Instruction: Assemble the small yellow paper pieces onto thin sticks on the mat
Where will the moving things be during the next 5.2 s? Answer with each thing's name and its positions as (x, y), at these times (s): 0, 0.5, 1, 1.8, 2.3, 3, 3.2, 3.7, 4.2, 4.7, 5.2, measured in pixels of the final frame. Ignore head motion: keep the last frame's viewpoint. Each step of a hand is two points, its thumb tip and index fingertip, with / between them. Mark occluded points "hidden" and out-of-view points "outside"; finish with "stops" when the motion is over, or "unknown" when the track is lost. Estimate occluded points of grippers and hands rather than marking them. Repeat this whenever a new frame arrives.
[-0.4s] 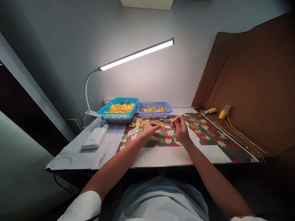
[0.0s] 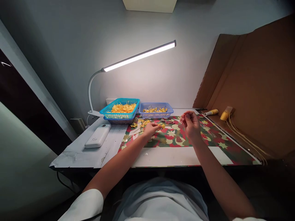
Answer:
left hand: (163, 126)/(160, 129) (164, 127)/(160, 129) (165, 127)/(160, 129) (163, 133)/(161, 133) (162, 129)/(160, 128) (161, 130)/(160, 128) (160, 129)/(160, 128) (158, 129)/(159, 127) (157, 125)/(157, 124) stops
right hand: (185, 114)/(184, 115) (194, 108)/(193, 109) (191, 108)/(190, 108) (168, 124)/(168, 124) (165, 129)/(165, 131) (181, 120)/(180, 121) (183, 118)/(183, 120) (184, 121)/(183, 122) (186, 121)/(185, 121) (181, 120)/(183, 121) (190, 115)/(188, 117)

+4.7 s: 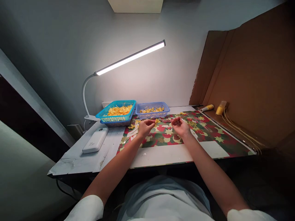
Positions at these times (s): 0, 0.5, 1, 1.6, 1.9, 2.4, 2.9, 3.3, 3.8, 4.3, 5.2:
right hand: (178, 118)/(179, 119) (185, 112)/(184, 114) (162, 128)/(162, 130) (162, 128)/(162, 130) (162, 128)/(163, 130) (162, 127)/(162, 129) stops

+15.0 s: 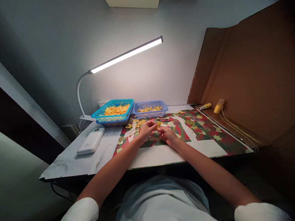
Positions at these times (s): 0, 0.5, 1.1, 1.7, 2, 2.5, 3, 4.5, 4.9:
right hand: (158, 129)/(160, 130) (158, 128)/(160, 129) (159, 128)/(160, 130) (159, 127)/(159, 130) (159, 127)/(157, 126) (161, 125)/(159, 127) (161, 125)/(158, 127) (160, 124)/(159, 127) (169, 120)/(167, 121)

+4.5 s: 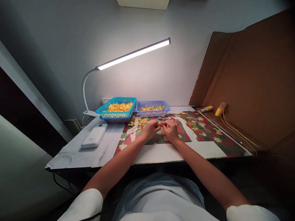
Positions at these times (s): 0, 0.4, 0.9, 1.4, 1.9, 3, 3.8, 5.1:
yellow paper cluster on a thin stem: (161, 125) (160, 125) (159, 126) (159, 127) (158, 129) (156, 129) (156, 129) (152, 128)
left hand: (159, 126)/(156, 129) (159, 125)/(157, 128) (159, 127)/(157, 130) (159, 128)/(157, 130) (158, 130)/(156, 132) (161, 123)/(161, 122) (158, 118)/(159, 122) (152, 121)/(154, 124)
right hand: (162, 123)/(160, 126) (171, 120)/(169, 120) (185, 113)/(184, 113) (187, 108)/(186, 108) (178, 107)/(177, 108) (163, 107)/(162, 107) (159, 116)/(157, 116) (158, 119)/(159, 120)

